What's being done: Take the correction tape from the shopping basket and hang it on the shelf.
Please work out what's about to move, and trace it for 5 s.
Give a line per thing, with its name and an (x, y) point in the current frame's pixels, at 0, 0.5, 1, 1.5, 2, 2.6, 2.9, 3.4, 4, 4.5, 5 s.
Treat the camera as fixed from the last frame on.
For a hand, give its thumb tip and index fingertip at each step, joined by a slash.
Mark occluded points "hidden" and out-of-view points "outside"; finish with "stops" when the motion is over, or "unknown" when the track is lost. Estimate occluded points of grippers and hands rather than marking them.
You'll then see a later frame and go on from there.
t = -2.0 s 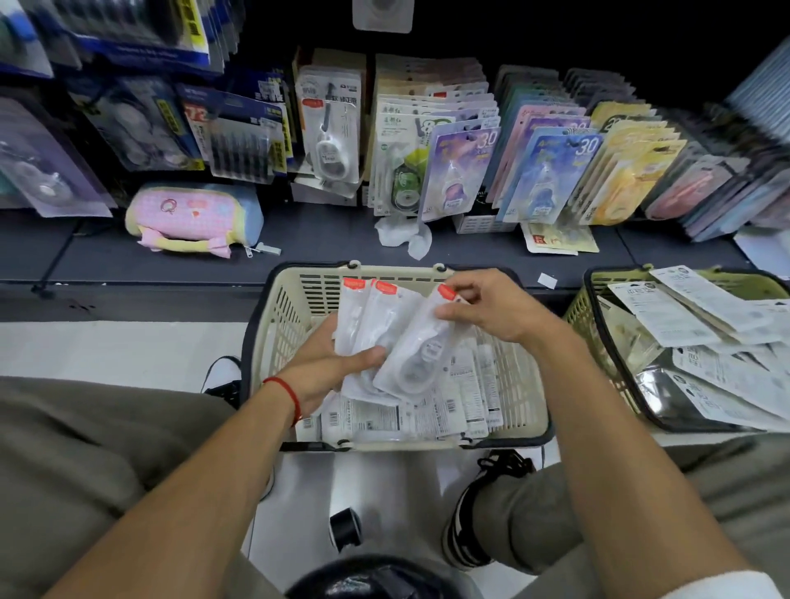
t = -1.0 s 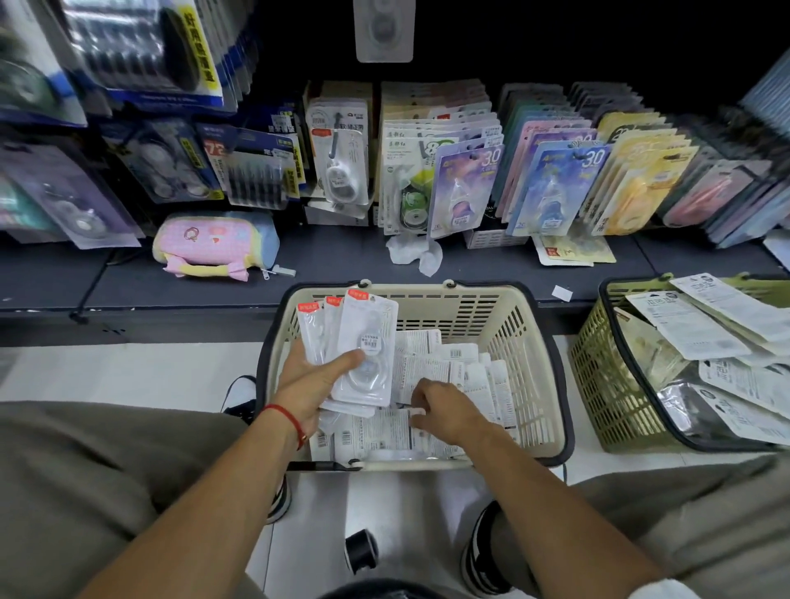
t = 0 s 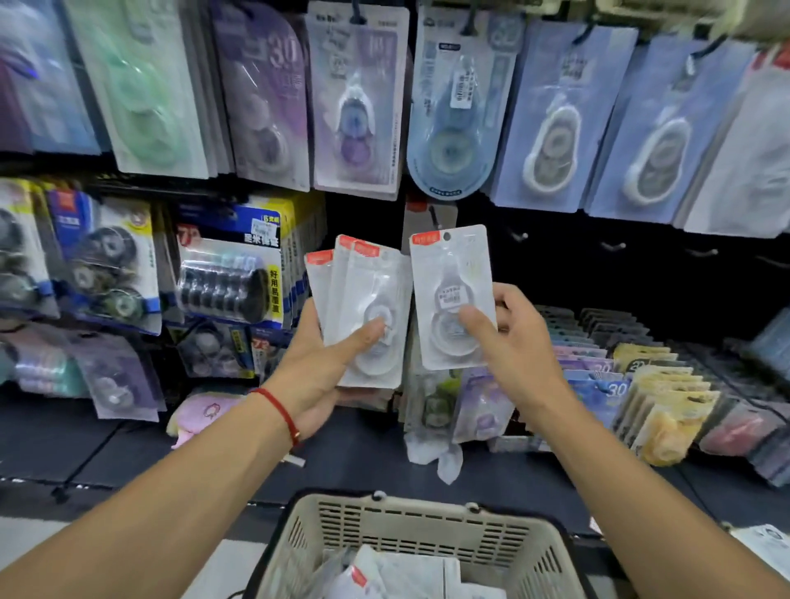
white correction tape pack: (453, 298) (434, 287) (432, 256) hidden hidden hidden hidden hidden hidden hidden hidden
white correction tape pack: (375, 315) (357, 307) (378, 322) (444, 288) (436, 281) hidden hidden hidden hidden hidden hidden
white correction tape pack: (342, 290) (320, 279) (330, 292) (347, 313) (355, 310) (442, 290) (441, 288) (444, 256) hidden hidden hidden
white correction tape pack: (321, 287) (294, 279) (307, 296) (297, 292) (300, 289) (350, 320) (346, 314) (392, 306) (437, 287) (430, 255) (426, 287)
left hand: (385, 325)/(357, 288) (365, 313)/(327, 272) (362, 316)/(351, 294) (350, 308)/(336, 286) (361, 309)/(337, 280) (363, 335)/(355, 302) (358, 339)/(348, 300) (392, 355)/(364, 287) (401, 355)/(394, 299) (291, 351)/(306, 307) (288, 394)/(311, 356)
right hand: (464, 305)/(468, 292) (451, 286)/(460, 283) (392, 343)/(403, 327) (459, 299)/(466, 288) (446, 311)/(472, 295) (447, 303)/(455, 290) (450, 290)/(458, 276) (409, 327)/(412, 318) (455, 292)/(454, 288) (416, 327)/(415, 282) (419, 361)/(409, 328)

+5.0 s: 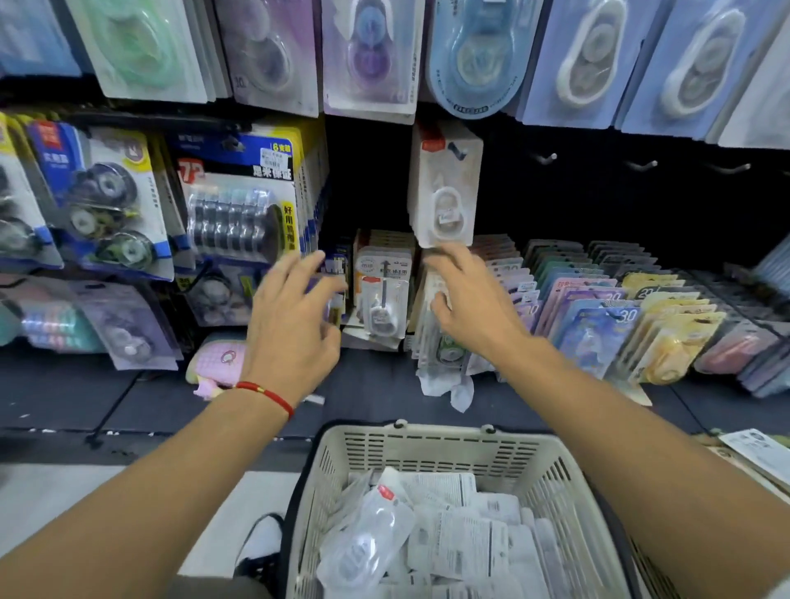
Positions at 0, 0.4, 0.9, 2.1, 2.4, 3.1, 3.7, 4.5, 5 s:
white correction tape pack: hidden hidden hidden hidden hidden hidden hidden (460, 547) (515, 461)
white correction tape pack: hidden hidden hidden hidden hidden hidden (492, 579) (388, 515) (393, 482)
white correction tape pack: hidden hidden hidden (471, 583) (459, 573) (454, 520) (384, 511) (348, 491) (353, 455)
white correction tape pack: hidden hidden hidden (409, 512) (432, 508) (389, 496) (357, 488) (334, 492) (341, 455)
left hand: (315, 329)/(334, 291) (357, 569)/(381, 538) outside/(418, 546) (383, 503)/(399, 489) (457, 566)/(443, 521) (419, 561)/(434, 497) (386, 526)/(360, 497) (404, 531)/(376, 503) (401, 498)/(381, 461)
right hand: (441, 292)/(428, 260) (452, 575)/(444, 547) (445, 572)/(451, 574) (471, 509)/(520, 528) (454, 482)/(473, 505) (453, 497)/(445, 501) (507, 583)/(509, 566) (487, 594)/(463, 520) (530, 421)/(532, 425)

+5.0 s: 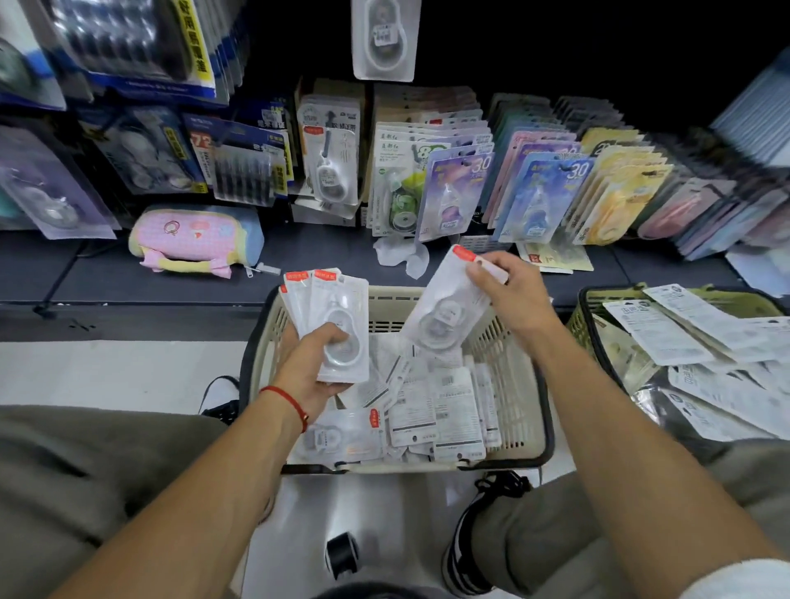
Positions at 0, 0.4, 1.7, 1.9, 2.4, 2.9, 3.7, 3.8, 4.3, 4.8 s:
white correction tape pack: (452, 304) (423, 241) outside outside hidden hidden hidden hidden hidden hidden
white correction tape pack: (339, 326) (371, 211) (310, 50) (316, 60) (403, 15) outside hidden hidden hidden hidden
white correction tape pack: (300, 304) (344, 188) (237, 4) (252, 26) (289, 59) (295, 47) (402, 15) (399, 10) outside hidden
white correction tape pack: (288, 304) (329, 178) outside (238, 27) (225, 12) (232, 13) (304, 67) (298, 61) (349, 68) (401, 25)
left hand: (346, 337)/(329, 311) (396, 231)/(385, 200) (331, 56)/(266, 19) (345, 46)/(297, 51) (284, 31)/(278, 42) (296, 18)/(271, 22) (303, 60)/(297, 34) (297, 61)/(293, 28) (353, 90)/(332, 40) (363, 95)/(355, 37)
right hand: (468, 266)/(469, 271) (420, 160)/(425, 171) (385, 47)/(401, 38) (341, 78)/(348, 78) (412, 32)/(430, 27) (396, 64)/(417, 51) (418, 15)/(437, 14) outside/(438, 3) (358, 79)/(378, 66) (414, 8)/(429, 12)

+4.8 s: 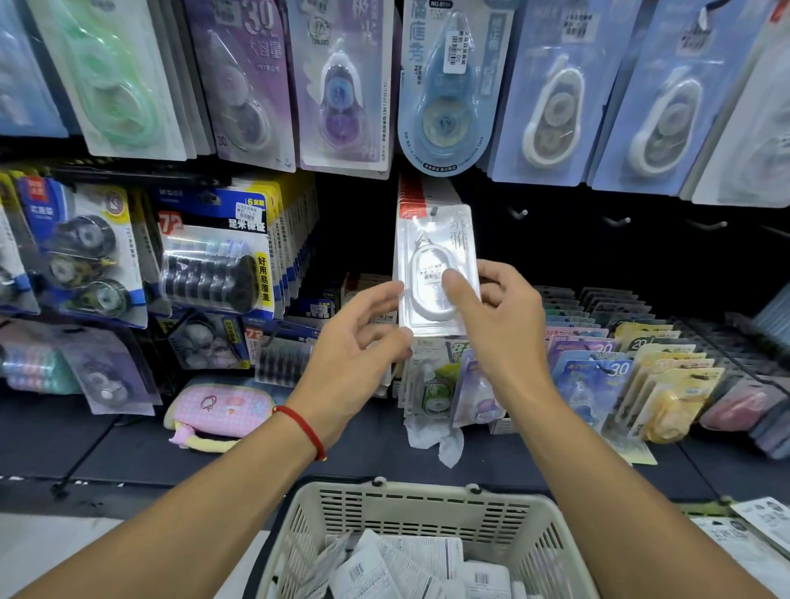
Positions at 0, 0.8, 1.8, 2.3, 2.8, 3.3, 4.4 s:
white correction tape pack: (438, 270) (425, 295) stops
white correction tape pack: hidden hidden hidden hidden (567, 590) outside (435, 584)
beige shopping basket: (420, 543) (420, 543) outside outside stops
left hand: (403, 332)/(399, 286) (348, 487)/(365, 447) (378, 587)/(331, 539) outside (503, 574)/outside outside outside/(454, 590)
right hand: (451, 270)/(463, 266) (499, 425)/(480, 398) outside/(669, 547) outside/(520, 573) (578, 583)/(585, 561) outside/(557, 596) outside/(541, 577)

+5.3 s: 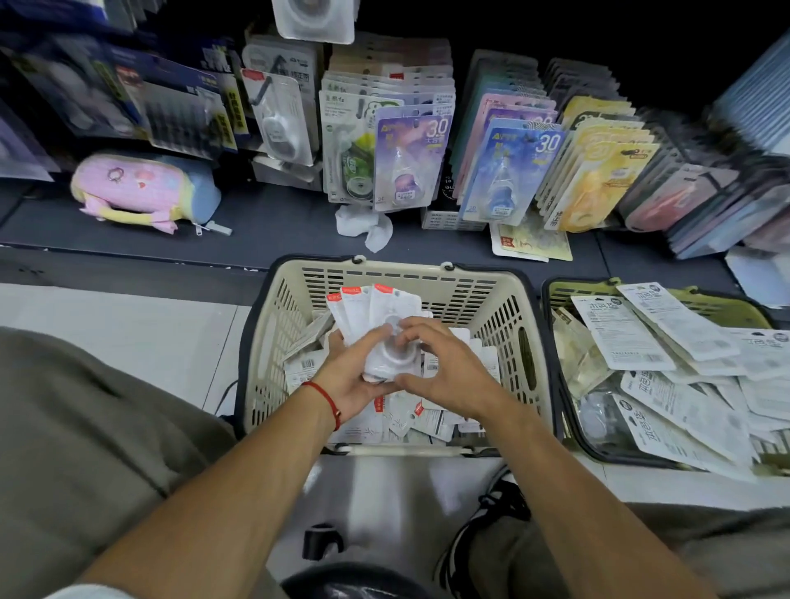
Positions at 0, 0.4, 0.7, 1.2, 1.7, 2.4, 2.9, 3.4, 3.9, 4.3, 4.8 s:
white correction tape pack: hidden (444, 358) (454, 360) (439, 267) outside outside outside outside outside hidden hidden
white correction tape pack: (394, 333) (371, 344) (369, 344) (387, 289) (358, 26) outside outside outside outside outside outside
white correction tape pack: (357, 311) (338, 320) (337, 318) (360, 277) outside outside outside outside outside outside outside
white correction tape pack: (338, 316) (324, 321) (323, 318) (342, 277) outside outside outside outside outside outside outside
left hand: (393, 327)/(382, 328) (380, 354)/(356, 331) (375, 349)/(353, 329) (406, 289)/(405, 289) (409, 82)/(361, 20) (308, 8)/outside outside outside outside outside (318, 28)/outside
right hand: (397, 381)/(396, 351) (449, 363)/(463, 325) (463, 346)/(471, 331) (450, 306)/(456, 289) (446, 53)/(445, 60) outside outside outside outside (392, 39)/(385, 48) outside

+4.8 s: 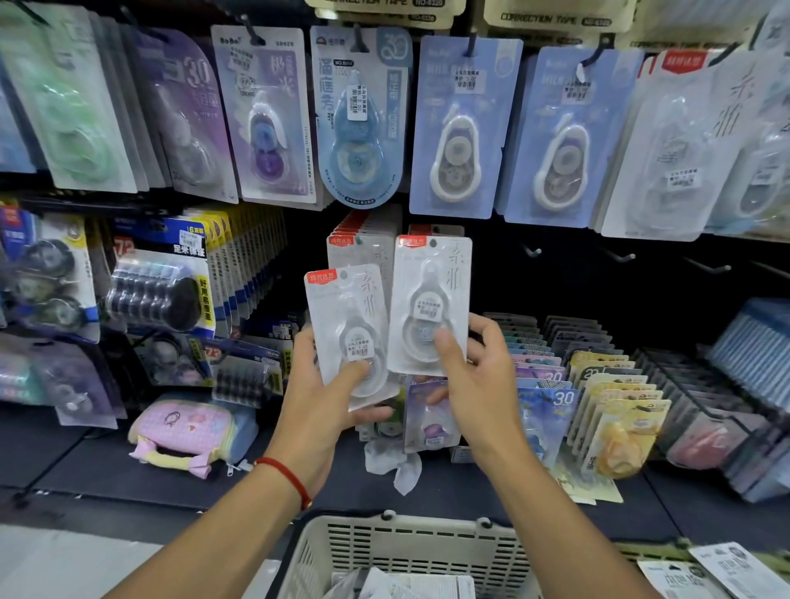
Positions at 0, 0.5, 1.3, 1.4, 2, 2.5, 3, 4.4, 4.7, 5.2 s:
white correction tape pack: (352, 335) (345, 327) (436, 304) (437, 303) (428, 274) (425, 257) (427, 315) stops
left hand: (368, 359)/(346, 321) (358, 362)/(340, 321) (406, 388)/(394, 331) (408, 384)/(395, 327) (378, 364)/(373, 297) (369, 384)/(373, 316) outside/(359, 584) (372, 592)/(374, 580) outside/(360, 577) outside/(322, 569)
right hand: (441, 330)/(450, 321) (449, 324)/(457, 321) (451, 327)/(457, 320) (454, 323)/(458, 316) (417, 337)/(415, 296) (432, 325)/(419, 283) outside/(427, 583) (426, 576)/(428, 572) (416, 553)/(423, 567) outside

